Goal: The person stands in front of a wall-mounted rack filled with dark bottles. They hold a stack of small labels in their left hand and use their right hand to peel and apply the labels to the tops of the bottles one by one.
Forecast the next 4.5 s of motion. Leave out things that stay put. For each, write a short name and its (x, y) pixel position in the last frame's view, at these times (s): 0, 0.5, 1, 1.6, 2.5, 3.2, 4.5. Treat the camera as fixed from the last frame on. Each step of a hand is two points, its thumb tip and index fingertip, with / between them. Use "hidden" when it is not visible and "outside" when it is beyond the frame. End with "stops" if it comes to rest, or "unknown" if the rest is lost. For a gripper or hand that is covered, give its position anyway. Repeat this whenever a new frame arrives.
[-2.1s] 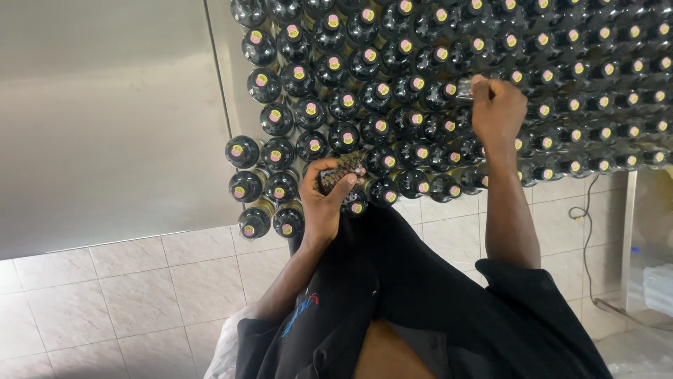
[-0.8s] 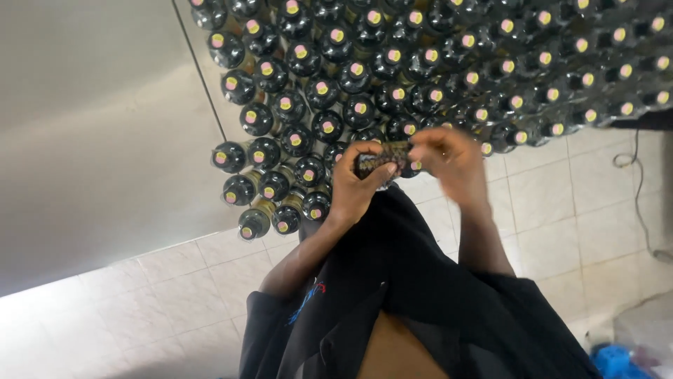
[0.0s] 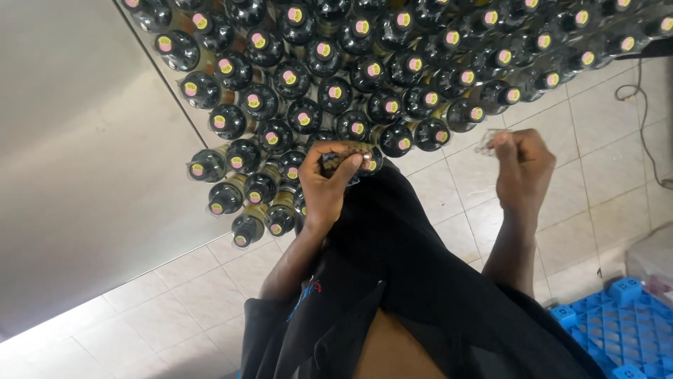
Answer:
stack of patterned plastic labels: (346, 162) (285, 182) (253, 206) (246, 207) (330, 171) (344, 167) (298, 175)
clear plastic label sleeve: (489, 142) (399, 90) outside outside hidden hidden hidden
left hand: (359, 157)/(349, 153) (296, 169)/(284, 170) (263, 195)/(249, 199) (255, 196)/(245, 201) (344, 165)/(333, 163) (353, 155)/(341, 149) (310, 180)/(283, 152)
right hand: (499, 130)/(494, 148) (402, 69)/(438, 101) outside outside outside (360, 140)/(355, 137) outside

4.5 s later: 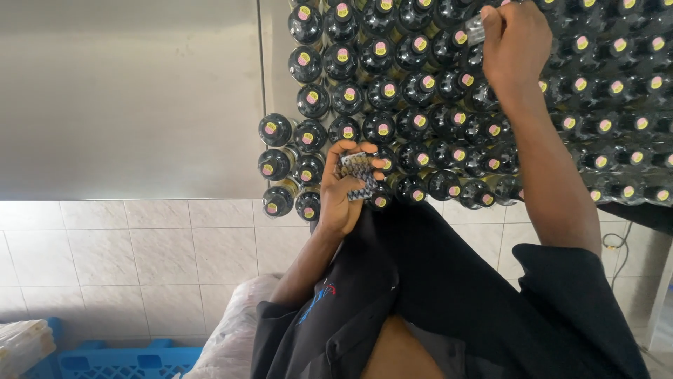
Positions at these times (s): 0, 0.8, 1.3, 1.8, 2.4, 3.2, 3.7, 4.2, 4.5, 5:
stack of patterned plastic labels: (357, 174) (363, 171) (379, 155) (387, 159) (377, 155) (361, 159) (366, 155) (380, 154) stops
clear plastic label sleeve: (475, 29) (461, 38) hidden hidden hidden hidden hidden hidden hidden hidden
clear plastic label sleeve: hidden hidden hidden hidden (451, 81) outside outside hidden hidden hidden
clear plastic label sleeve: hidden hidden hidden hidden hidden hidden hidden (397, 141) (417, 128) (402, 138)
left hand: (364, 182)/(355, 148) (373, 177)/(362, 145) (391, 162)/(376, 135) (392, 159)/(381, 140) (390, 152)/(378, 136) (369, 154)/(358, 141) (377, 152)/(365, 138) (390, 149)/(380, 135) stops
right hand: (484, 15)/(501, 44) (446, 41)/(471, 25) (402, 126)/(413, 117) (415, 130)/(412, 129) (471, 62)/(464, 74) outside/(502, 2) (441, 8)/outside (405, 134)/(407, 131) (429, 116)/(429, 120) (414, 126)/(414, 126)

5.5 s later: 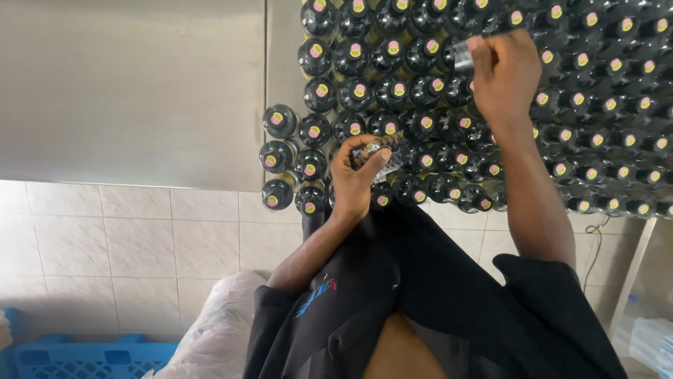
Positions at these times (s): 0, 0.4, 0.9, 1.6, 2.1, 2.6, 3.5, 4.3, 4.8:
stack of patterned plastic labels: (377, 157) (370, 158) (369, 154) (338, 165) (326, 167) (347, 169) (361, 195) (289, 166) (296, 171)
clear plastic label sleeve: (463, 55) (434, 44) (428, 47) hidden hidden hidden hidden hidden hidden
clear plastic label sleeve: hidden hidden hidden (456, 88) (432, 86) hidden hidden hidden hidden
clear plastic label sleeve: hidden hidden hidden hidden hidden hidden (421, 88) (402, 86) (396, 83)
left hand: (387, 152)/(376, 141) (380, 151)/(370, 142) (377, 151)/(367, 140) (351, 165)/(342, 152) (338, 168)/(331, 154) (359, 169)/(349, 153) (367, 190)/(353, 183) (296, 163)/(282, 152) (303, 171)/(292, 157)
right hand: (476, 38)/(484, 61) (441, 31)/(456, 50) (414, 68)/(436, 48) (467, 72)/(476, 113) (432, 72)/(453, 86) (404, 123)/(424, 109) (426, 83)/(442, 100) (383, 92)/(406, 74) (385, 91)/(402, 69)

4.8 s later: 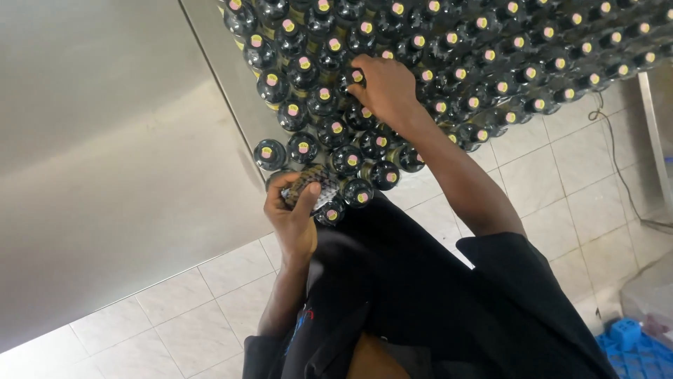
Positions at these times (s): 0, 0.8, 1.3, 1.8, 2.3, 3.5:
stack of patterned plastic labels: (310, 188) (357, 181) (341, 178) (327, 180) (334, 175) (327, 173)
clear plastic label sleeve: hidden hidden (364, 46) (343, 45) (343, 47) hidden
left hand: (316, 185)/(301, 179) (368, 175)/(348, 164) (350, 172)/(334, 168) (336, 175)/(323, 170) (342, 172)/(329, 167) (336, 164)/(322, 162)
right hand: (350, 88)/(356, 63) (370, 164)/(372, 158) (366, 36)/(382, 49) (338, 29)/(363, 46) (330, 56)/(345, 33) outside/(373, 12)

